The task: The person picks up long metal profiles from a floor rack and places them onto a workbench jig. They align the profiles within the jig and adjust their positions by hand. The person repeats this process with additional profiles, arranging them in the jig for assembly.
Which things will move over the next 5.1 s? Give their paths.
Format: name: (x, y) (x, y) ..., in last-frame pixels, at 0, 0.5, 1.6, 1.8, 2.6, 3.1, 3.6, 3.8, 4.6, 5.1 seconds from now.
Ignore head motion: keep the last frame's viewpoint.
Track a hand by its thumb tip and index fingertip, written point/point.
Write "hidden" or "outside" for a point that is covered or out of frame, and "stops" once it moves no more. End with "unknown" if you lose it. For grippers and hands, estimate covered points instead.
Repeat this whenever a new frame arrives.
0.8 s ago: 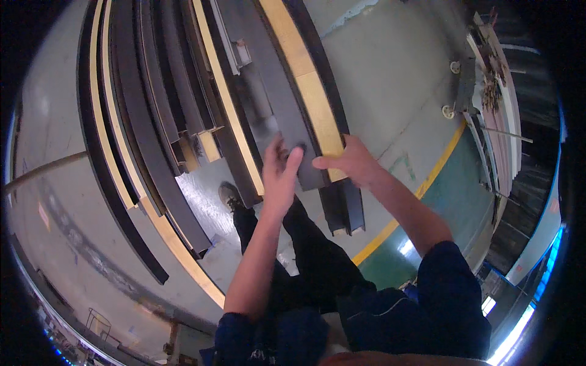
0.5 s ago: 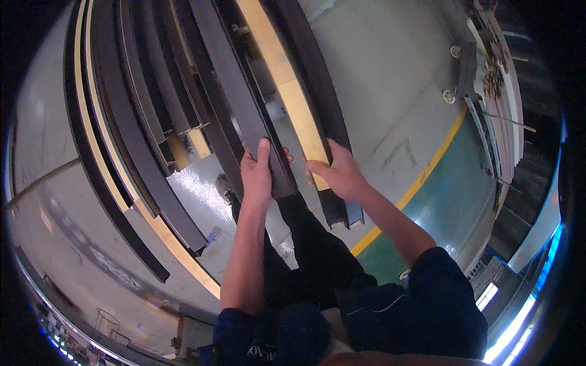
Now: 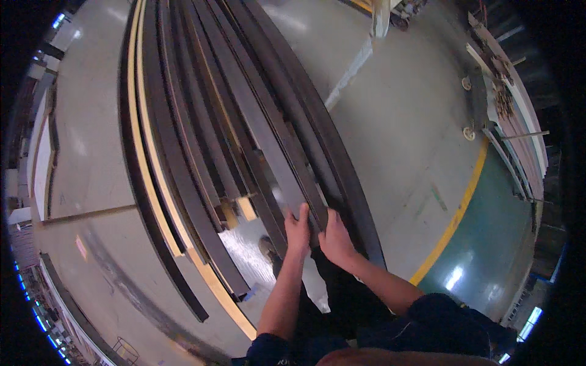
long dark brown profile: (249, 110) (236, 90) (252, 79) (235, 72) (243, 59) (296, 99) (316, 133) (317, 138) (314, 153) (308, 143)
dark profile with wide yellow face: (267, 110) (250, 88) (267, 81) (251, 72) (256, 58) (308, 97) (330, 128) (330, 132) (330, 143) (326, 136)
dark profile with narrow yellow face: (236, 142) (236, 142) (236, 142) (236, 142) (236, 142) (236, 142) (248, 155) (253, 163) (267, 175) (256, 172)
shorter dark gray profile: (209, 124) (209, 124) (209, 124) (209, 124) (209, 124) (209, 124) (209, 124) (209, 124) (209, 124) (224, 154)
left hand: (303, 205)/(301, 203) (298, 209)/(299, 205) (284, 147)/(291, 155) (248, 88)/(262, 101) (256, 74)/(272, 88) (300, 110)/(294, 118) (265, 207)/(257, 208) (290, 209)/(290, 210) (270, 198)/(269, 195) (241, 177)/(257, 173)
right hand: (320, 233)/(328, 208) (308, 247)/(312, 215) (324, 273)/(331, 253) (320, 288)/(328, 266) (318, 273)/(342, 254) (351, 237)/(369, 216) (348, 225)/(368, 205) (346, 226)/(364, 206) (334, 228)/(350, 208) (332, 229)/(347, 210)

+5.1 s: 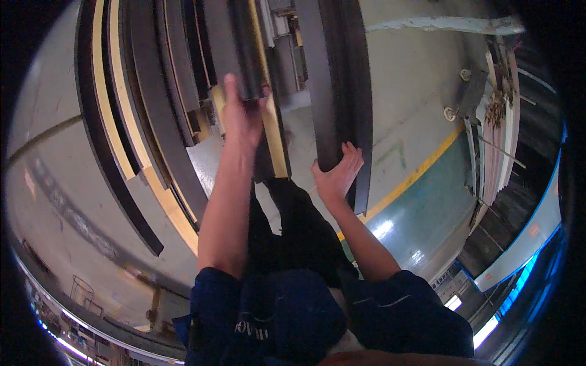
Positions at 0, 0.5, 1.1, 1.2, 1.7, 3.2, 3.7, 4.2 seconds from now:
long dark brown profile: (320, 59) (333, 150) (330, 134) stops
dark profile with wide yellow face: (342, 59) (356, 105) (348, 135) stops
shorter dark gray profile: (231, 41) (320, 40) (305, 44) (292, 40) (281, 19) outside outside outside
wide long dark brown profile: (156, 91) (156, 91) (156, 91) (156, 91) (156, 91) (207, 88) (202, 74) (178, 26)
left hand: (232, 77)/(250, 76) (333, 57)/(328, 68) (313, 70)/(297, 83) (302, 75)/(291, 89) (286, 97)/(275, 101) (202, 128)/(221, 131) (192, 122)/(218, 123) (194, 127)/(222, 129)
right hand: (320, 160)/(344, 145) (319, 161)/(346, 141) (320, 66)/(341, 40) (287, 56)/(305, 19) (257, 61)/(256, 14) (229, 71)/(222, 32) (228, 81)/(222, 41) (207, 170)/(222, 157)

